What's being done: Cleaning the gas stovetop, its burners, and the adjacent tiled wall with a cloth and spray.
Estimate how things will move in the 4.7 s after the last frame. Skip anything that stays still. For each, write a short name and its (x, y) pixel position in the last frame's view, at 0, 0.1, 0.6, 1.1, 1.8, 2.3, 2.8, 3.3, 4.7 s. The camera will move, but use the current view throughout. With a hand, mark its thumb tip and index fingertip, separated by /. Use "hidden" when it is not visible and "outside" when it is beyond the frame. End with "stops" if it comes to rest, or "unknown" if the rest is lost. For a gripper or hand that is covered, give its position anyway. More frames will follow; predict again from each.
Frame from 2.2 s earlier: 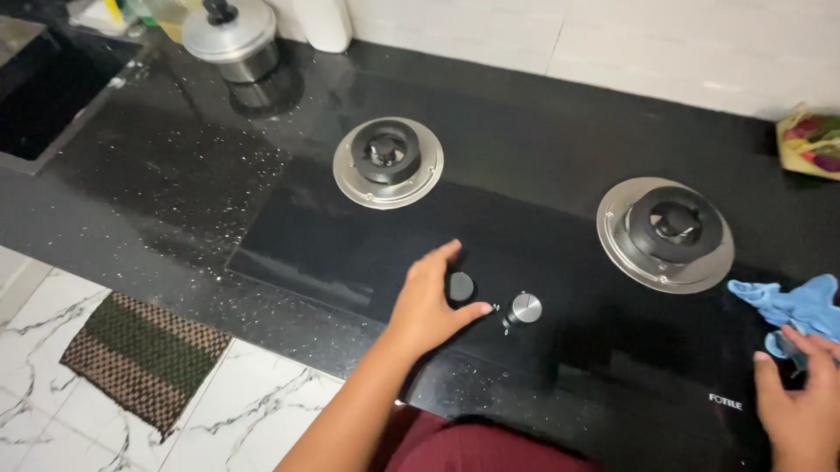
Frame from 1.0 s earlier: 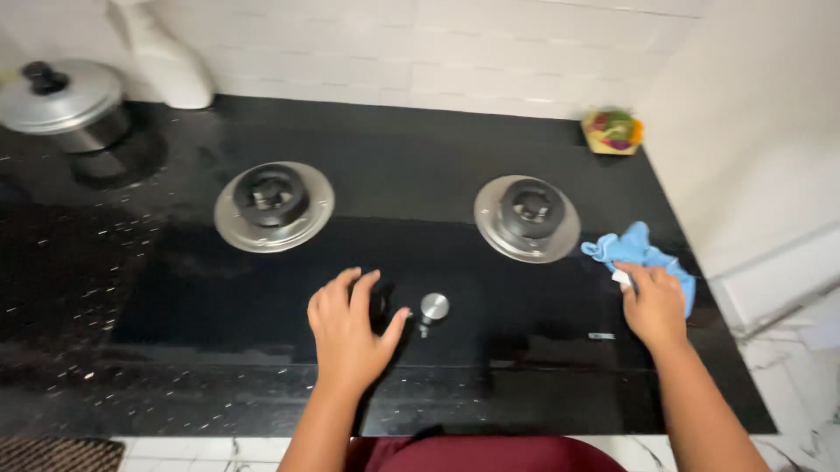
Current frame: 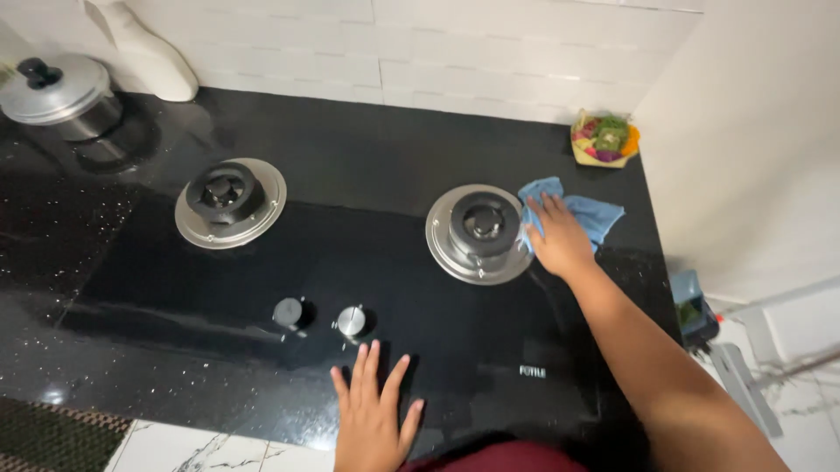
blue cleaning cloth: (567, 216) (563, 193) (550, 161) (549, 300) (556, 313) (390, 372) (355, 397) (361, 337) (294, 312)
left hand: (419, 402)/(402, 356) (418, 404)/(399, 358) (414, 393)/(388, 352) (409, 383)/(386, 343) (356, 401)/(328, 373) outside (202, 449)/(217, 430) (372, 344)/(359, 312) (305, 335)/(284, 318)
right hand: (526, 227)/(529, 198) (523, 202)/(525, 173) (514, 172)/(518, 147) (512, 337)/(513, 290) (536, 333)/(543, 281) (377, 384)/(374, 345) (404, 360)/(393, 355) (369, 317)/(388, 294) (296, 306)/(307, 281)

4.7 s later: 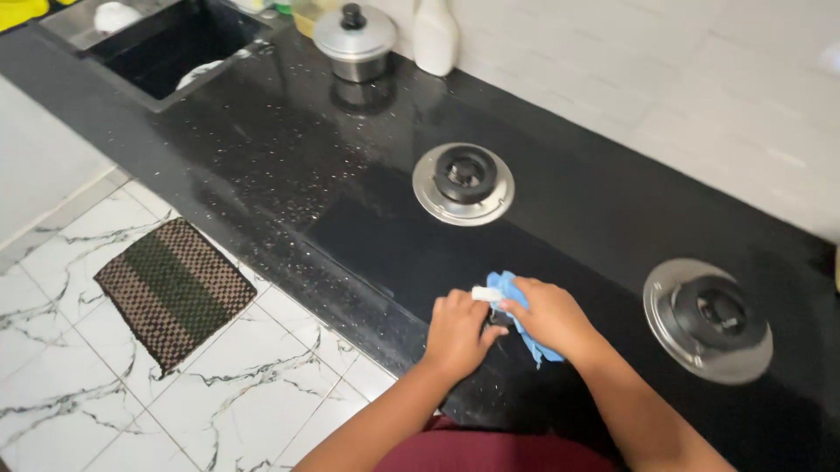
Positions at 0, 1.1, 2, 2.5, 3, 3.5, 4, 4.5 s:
blue cleaning cloth: (520, 312) (502, 245) (502, 245) (532, 254) (430, 190) (380, 165) (392, 164) (397, 244)
black burner ring: (465, 173) (456, 174) (451, 158) (408, 180) (417, 178) (438, 187) (420, 193) (416, 183)
left hand: (503, 333)/(489, 309) (385, 219)/(383, 190) (415, 196)/(433, 198) (387, 151)/(438, 167) (398, 148)/(447, 159) (420, 174)/(448, 183) (415, 172)/(453, 178) (400, 162)/(444, 165)
right hand: (501, 304)/(510, 284) (444, 207)/(492, 152) (437, 184)/(499, 134) (508, 259)/(525, 225) (455, 193)/(466, 184) (402, 192)/(399, 179) (425, 173)/(434, 155) (416, 234)/(427, 231)

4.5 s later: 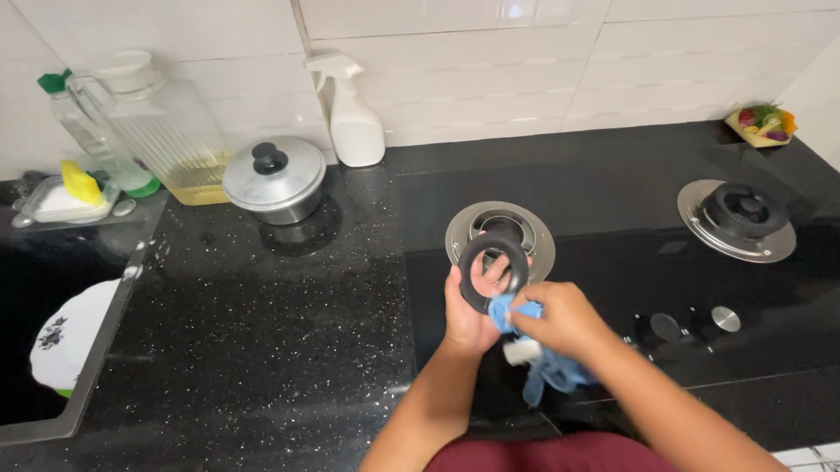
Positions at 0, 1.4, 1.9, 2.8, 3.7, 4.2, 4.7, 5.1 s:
blue cleaning cloth: (538, 347) (520, 293) (552, 321) (518, 293) (660, 394) (673, 420) (641, 376) (577, 323)
black burner ring: (493, 273) (491, 266) (505, 271) (487, 283) (445, 315) (374, 336) (369, 329) (352, 341)
left hand: (451, 263)/(491, 236) (443, 256)/(490, 231) (454, 254)/(499, 253) (445, 260)/(476, 229) (463, 333)/(429, 260) (412, 348)/(376, 289) (404, 341)/(372, 293) (458, 296)/(439, 255)
right hand: (514, 320)/(516, 308) (520, 302)/(508, 280) (534, 278)/(537, 253) (522, 328)/(503, 311) (648, 368)/(638, 351) (659, 387)/(647, 367) (628, 346)/(619, 333) (564, 327)/(557, 284)

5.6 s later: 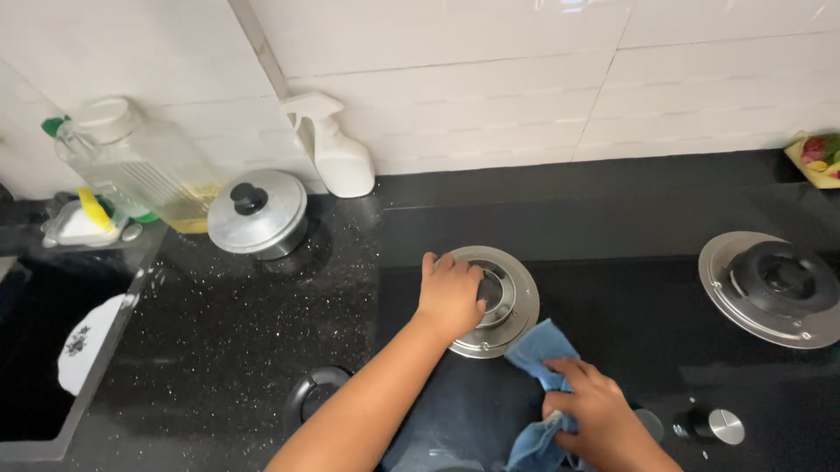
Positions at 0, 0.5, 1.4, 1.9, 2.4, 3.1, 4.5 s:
blue cleaning cloth: (545, 396) (580, 326) (542, 368) (525, 374) (528, 376) (523, 376) (514, 364)
small black burner cap: (484, 287) (489, 284) (484, 370) (478, 367) (482, 363) hidden hidden
left hand: (483, 304)/(477, 279) (499, 300)/(487, 268) (502, 364)/(494, 357) (496, 363)/(491, 341) (505, 379)/(478, 337) (498, 367)/(493, 324) (493, 355)/(498, 314)
right hand: (557, 437)/(550, 415) (591, 325)/(577, 302) (517, 358)/(554, 325) (503, 369)/(516, 360) (506, 386)/(516, 369) (506, 377)/(514, 365) (503, 337)/(506, 324)

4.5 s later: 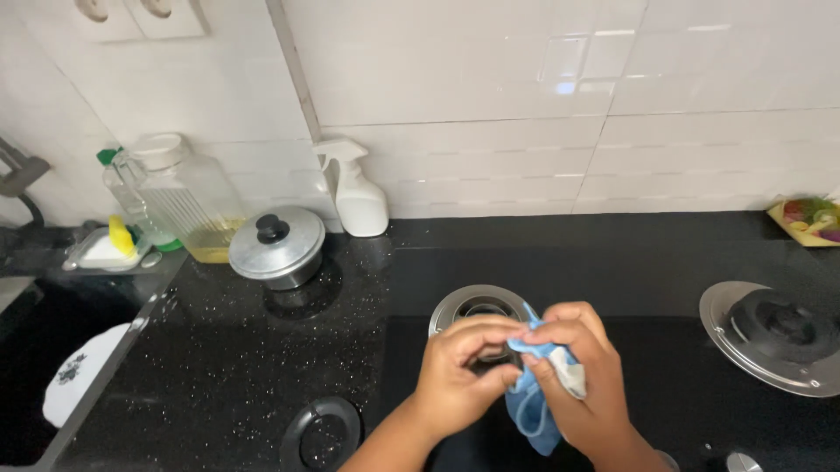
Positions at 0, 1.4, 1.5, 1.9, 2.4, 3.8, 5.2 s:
blue cleaning cloth: (539, 380) (568, 399) (558, 410) (583, 406) (586, 414) (558, 355) (544, 384)
small black burner cap: hidden (315, 356) (320, 366) (326, 373) (334, 381) stops
thin steel burner ring: hidden (454, 335) (454, 335) (454, 335) (474, 331) (516, 342) (518, 333)
left hand: (518, 373)/(523, 333) (358, 345)/(344, 323) (347, 361)/(339, 343) (349, 387)/(337, 361) (487, 341)/(460, 322) (520, 351)/(519, 346) (505, 337)/(501, 331)
right hand: (529, 354)/(531, 340) (554, 390)/(528, 351) (546, 407)/(514, 366) (569, 401)/(536, 354) (577, 408)/(541, 359) (563, 317)/(556, 317) (541, 328)/(534, 333)

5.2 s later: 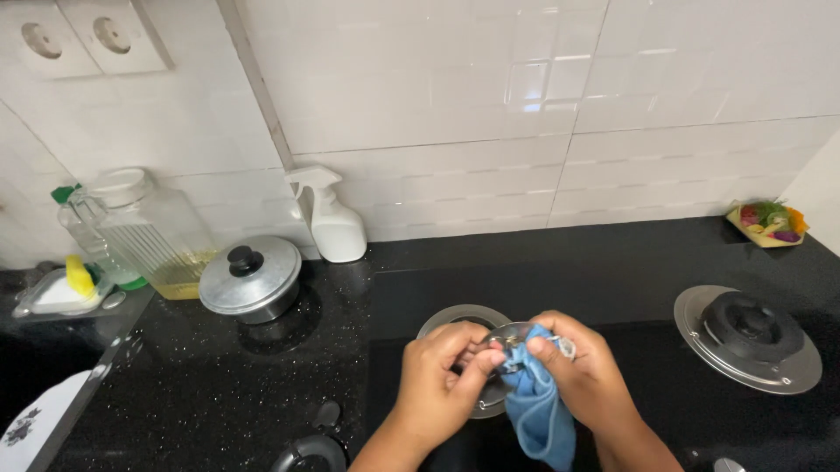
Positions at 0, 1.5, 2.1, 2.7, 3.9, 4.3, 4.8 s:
blue cleaning cloth: (539, 397) (518, 398) (525, 390) (539, 390) (545, 393) (508, 393) (560, 375)
thin steel burner ring: (516, 347) (493, 337) (506, 331) (512, 342) (505, 349) (490, 325) (557, 302)
left hand: (499, 352)/(494, 346) (478, 326)/(494, 331) (495, 338)/(495, 332) (496, 350)/(500, 340) (513, 364)/(514, 356) (483, 328)/(490, 327) (549, 379)/(557, 341)
right hand: (532, 341)/(524, 346) (522, 338)/(498, 329) (537, 334)/(514, 327) (547, 330)/(521, 345) (539, 335)/(527, 350) (514, 345)/(501, 330) (593, 308)/(576, 299)

